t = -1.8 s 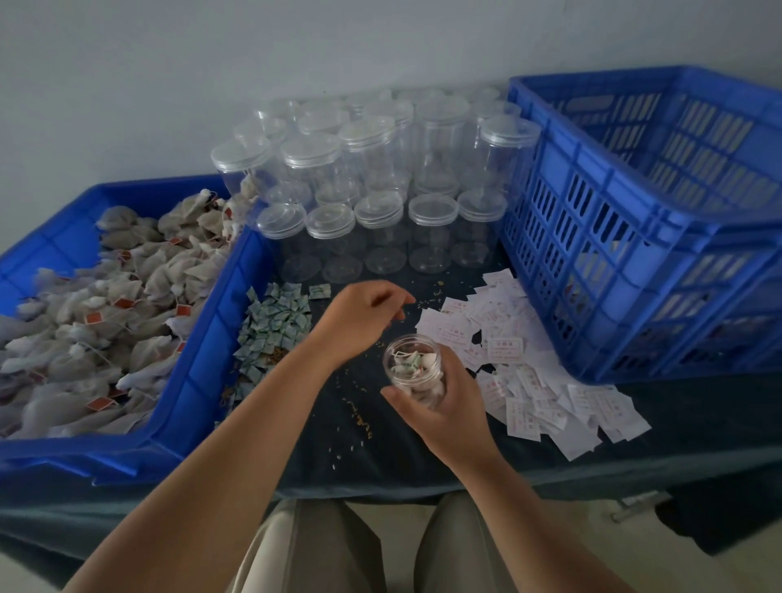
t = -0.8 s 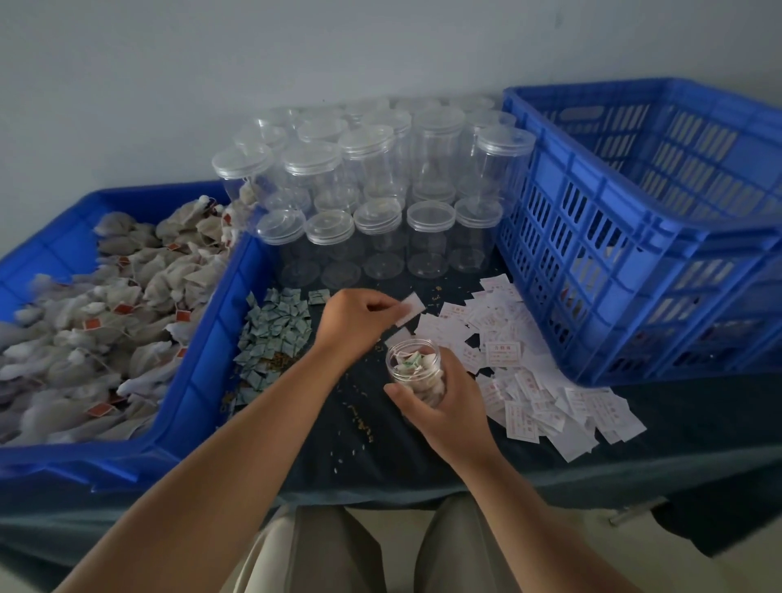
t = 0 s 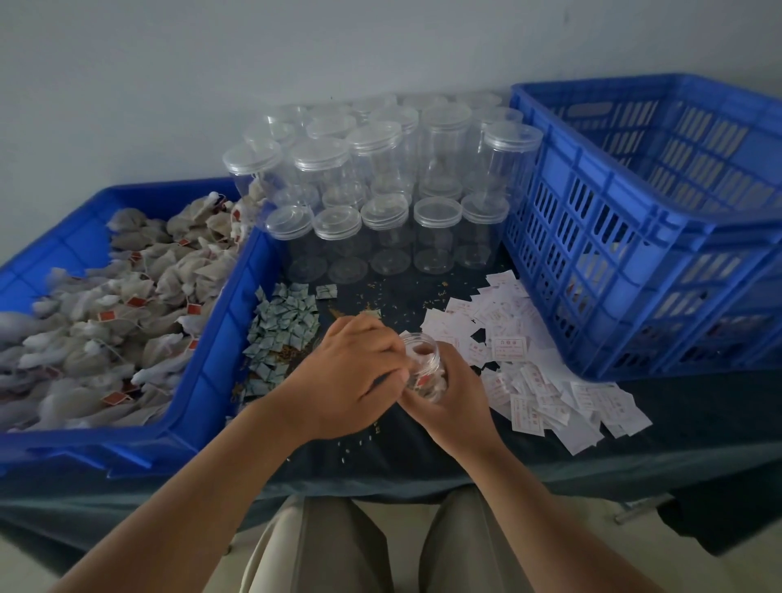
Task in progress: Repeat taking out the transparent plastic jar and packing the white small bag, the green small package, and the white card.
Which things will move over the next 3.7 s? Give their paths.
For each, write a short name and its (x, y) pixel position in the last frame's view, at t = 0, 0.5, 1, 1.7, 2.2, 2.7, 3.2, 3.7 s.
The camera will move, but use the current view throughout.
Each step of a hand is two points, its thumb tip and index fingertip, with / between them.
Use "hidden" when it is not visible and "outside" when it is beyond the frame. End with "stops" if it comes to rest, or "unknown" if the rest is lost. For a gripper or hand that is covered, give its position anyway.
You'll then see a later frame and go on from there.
clear plastic jar: (423, 369) (414, 369) (411, 375) (426, 398) (429, 405) (433, 395) (435, 393) (425, 361)
clear round jar lid: hidden (335, 349) (388, 347) (419, 371) (434, 364) (443, 352) (443, 353) (444, 317)
left hand: (400, 364)/(415, 367) (340, 356)/(321, 323) (409, 351)/(406, 318) (445, 377)/(453, 374) (467, 384)/(482, 367) (454, 372)/(484, 318) (456, 376)/(481, 312) (481, 310)/(490, 304)
right hand: (389, 379)/(412, 356) (391, 381)/(411, 354) (381, 391)/(402, 358) (391, 393)/(397, 367) (400, 389)/(403, 365) (405, 387)/(412, 360) (408, 393)/(411, 370) (391, 366)/(411, 331)

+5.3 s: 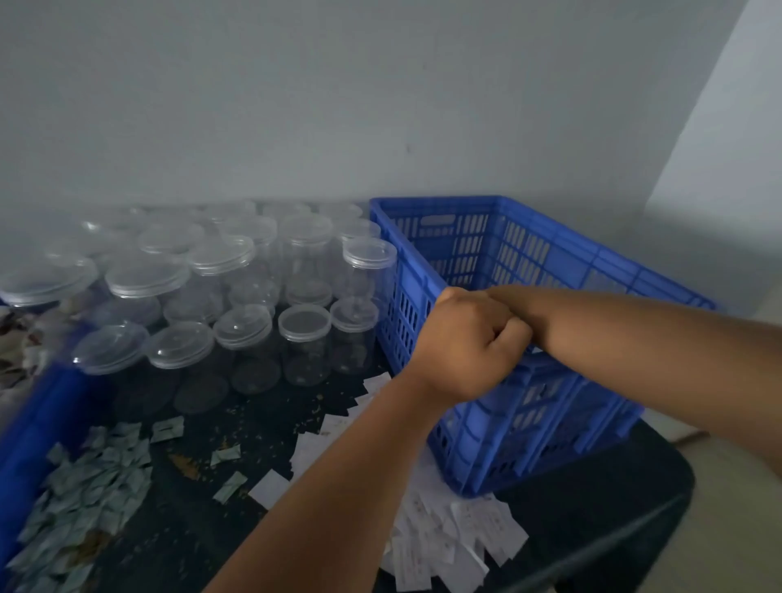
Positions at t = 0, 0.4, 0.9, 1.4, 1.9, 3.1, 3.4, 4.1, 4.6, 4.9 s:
clear plastic jar: (230, 287) (230, 287) (230, 287) (230, 287) (256, 283) (218, 542) (260, 490) (253, 500) (246, 507) (228, 518)
clear round jar lid: (221, 253) (221, 253) (221, 253) (221, 253) (255, 248) (162, 528) (130, 494) (158, 557) stops
right hand: (436, 300)/(452, 298) (436, 255)/(437, 259) (327, 361)/(335, 303) (222, 331)/(279, 289) (213, 304)/(276, 271) (182, 588)/(246, 474) (224, 541)/(295, 458) (214, 562)/(283, 463) (210, 568)/(273, 468) (201, 577)/(261, 477)

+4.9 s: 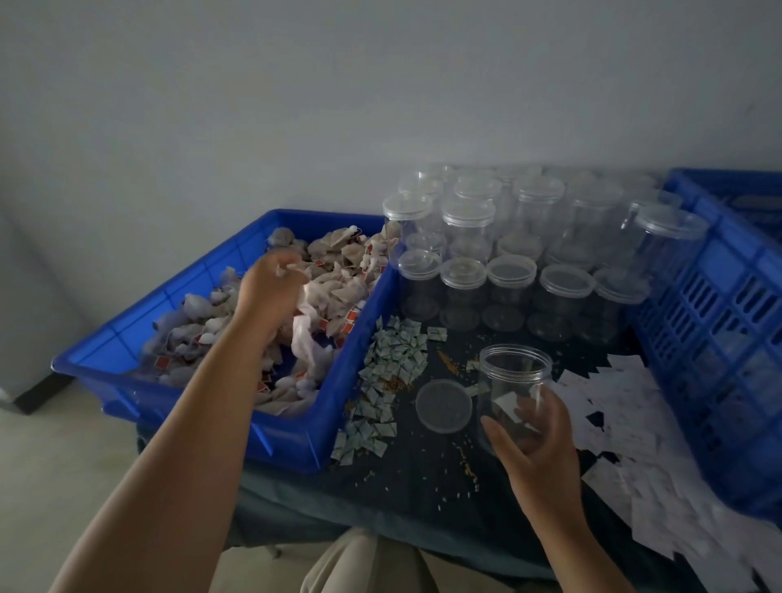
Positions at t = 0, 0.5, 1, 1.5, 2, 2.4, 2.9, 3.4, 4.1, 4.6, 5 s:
clear plastic jar: (512, 397) (482, 405) (487, 410) (489, 414) (492, 405) (500, 402) (494, 403) (494, 405) (489, 408) (485, 410) (483, 409)
bunch of small white tea bags: (308, 328) (398, 283) (491, 343) (494, 387) (494, 415) (499, 411) (504, 424) (499, 424) (498, 430) stops
small white tea bag: hidden hidden hidden hidden hidden hidden hidden hidden hidden (311, 373) (346, 297)
left hand: (296, 271)/(302, 258) (381, 222)/(412, 213) (497, 275)/(533, 286) (480, 344)/(481, 366) (485, 379)/(500, 358) (514, 334)/(520, 345) (385, 301)/(398, 303) (335, 331)/(319, 344) (461, 325)/(470, 340) (319, 374)/(317, 382) (358, 278)/(344, 276)
right hand: (490, 425)/(538, 381) (463, 444)/(496, 389) (462, 442)/(503, 386) (466, 437)/(505, 386) (470, 434)/(507, 385) (477, 429)/(511, 383) (479, 435)/(510, 389) (479, 434)/(504, 395) (472, 439)/(500, 394) stops

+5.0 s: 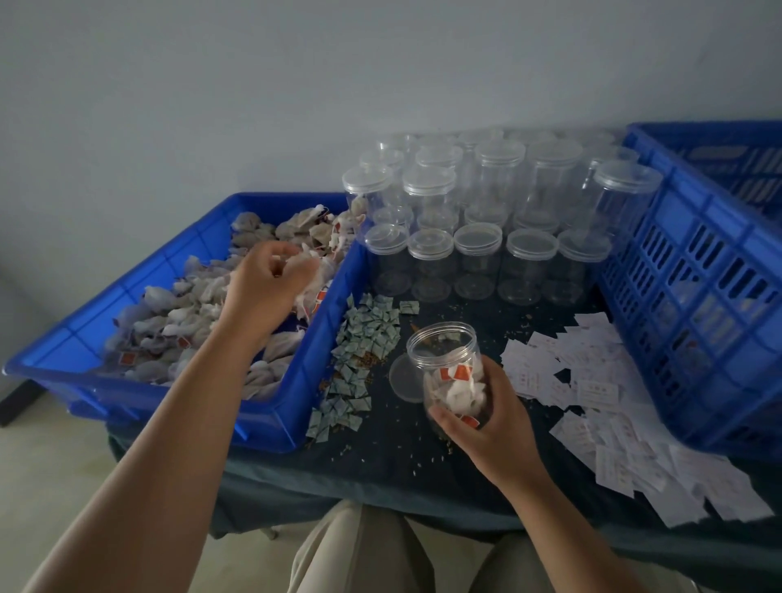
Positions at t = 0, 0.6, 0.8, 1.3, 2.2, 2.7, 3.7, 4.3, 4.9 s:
clear plastic jar: (448, 374) (458, 378) (459, 369) (466, 368) (514, 394) (542, 387) (524, 393) (503, 408) (520, 423)
clear round jar lid: (413, 377) (413, 377) (413, 377) (413, 377) (413, 377) (413, 377) (413, 377) (490, 348) (532, 391)
bunch of small white tea bags: (459, 395) (466, 396) (470, 393) (476, 390) (522, 420) (552, 413) (537, 420) (515, 430) (523, 439)
small white tea bag: (305, 275) (449, 353) (448, 362) (455, 358) (503, 385) (531, 374) (511, 386) (486, 399) hidden
small green packet: hidden hidden hidden hidden (513, 350) (572, 385) (554, 396) (525, 402) hidden
white printed card: hidden hidden hidden hidden hidden (483, 364) (524, 368) (489, 378) hidden
left hand: (315, 254)/(303, 254) (465, 322)/(461, 367) (394, 274)/(409, 297) (387, 342)/(387, 340) (528, 329)/(531, 338) (490, 380)/(487, 374) (455, 351)/(450, 341) (508, 317)/(502, 325) (576, 421)/(549, 408)
right hand: (435, 408)/(461, 361) (436, 400)/(462, 359) (445, 395)/(471, 355) (448, 394)/(477, 357) (496, 431)/(528, 376) (524, 408)/(558, 375) (508, 420)/(540, 377) (485, 439)/(512, 384) (491, 442)/(508, 388)

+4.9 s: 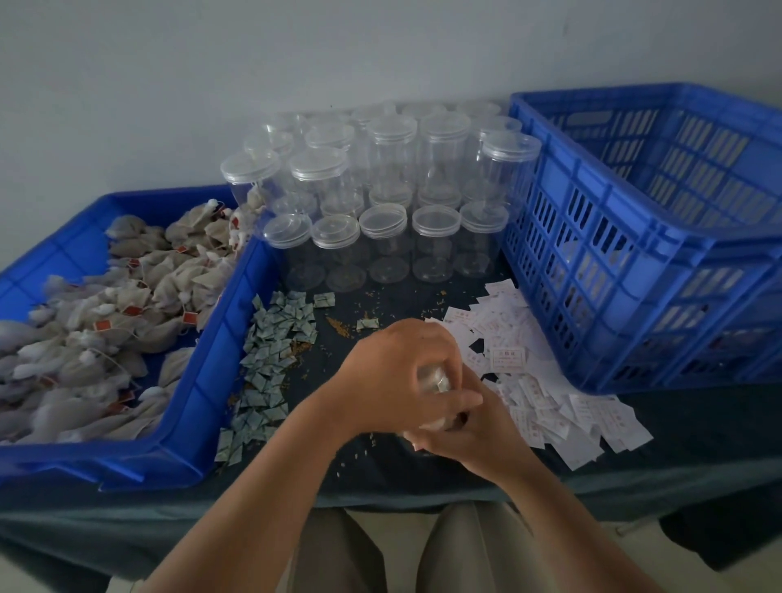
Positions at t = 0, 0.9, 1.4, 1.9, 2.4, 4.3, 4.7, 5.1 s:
clear plastic jar: (434, 403) (441, 382) (447, 392) (460, 356) outside hidden hidden hidden
clear round jar lid: (430, 374) (435, 357) (448, 371) (475, 327) outside hidden hidden hidden
bunch of small white tea bags: (437, 418) hidden hidden (448, 387) outside hidden hidden hidden
left hand: (477, 395)/(455, 385) (476, 362)/(440, 330) (492, 387)/(469, 307) (485, 226)/(489, 237) (739, 200)/(697, 218) (438, 302)/(441, 311) (341, 321)/(338, 344) (349, 327)/(343, 354)
right hand: (407, 428)/(420, 370) (408, 420)/(411, 393) (400, 432)/(423, 366) (427, 350)/(442, 243) outside (449, 277)/(444, 253) (335, 243)/(373, 204) (302, 219)/(355, 183)

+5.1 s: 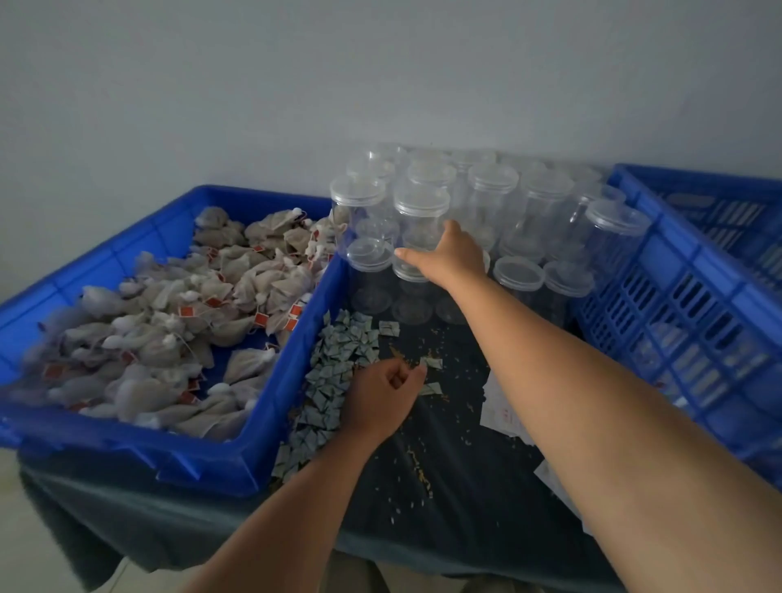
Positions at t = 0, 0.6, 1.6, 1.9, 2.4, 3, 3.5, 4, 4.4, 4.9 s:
clear plastic jar: (420, 231) (472, 397) (459, 399) (479, 394) (470, 398) (465, 397) (465, 397) (453, 403) (439, 406) (449, 402)
clear round jar lid: (422, 199) (481, 348) (409, 405) (400, 417) (394, 419) stops
bunch of small white tea bags: hidden hidden hidden hidden hidden (267, 319) (254, 304) (256, 273) (383, 306) (420, 352)
left hand: (422, 365)/(408, 391) (405, 347)/(413, 382) (439, 344)/(427, 382) (398, 394)/(391, 378) (281, 308)/(282, 269) (279, 325)/(270, 341) (255, 281)/(250, 283) (282, 252)/(266, 246) (423, 312)/(413, 274) (463, 302)/(449, 321)
right hand: (394, 248)/(447, 222) (476, 402)/(472, 380) (432, 420)/(491, 380) (437, 416)/(502, 373) (433, 424)/(483, 385) (427, 425)/(476, 388) (423, 426)/(468, 383) (418, 430)/(462, 382) (408, 441)/(451, 384) (414, 435)/(455, 385)

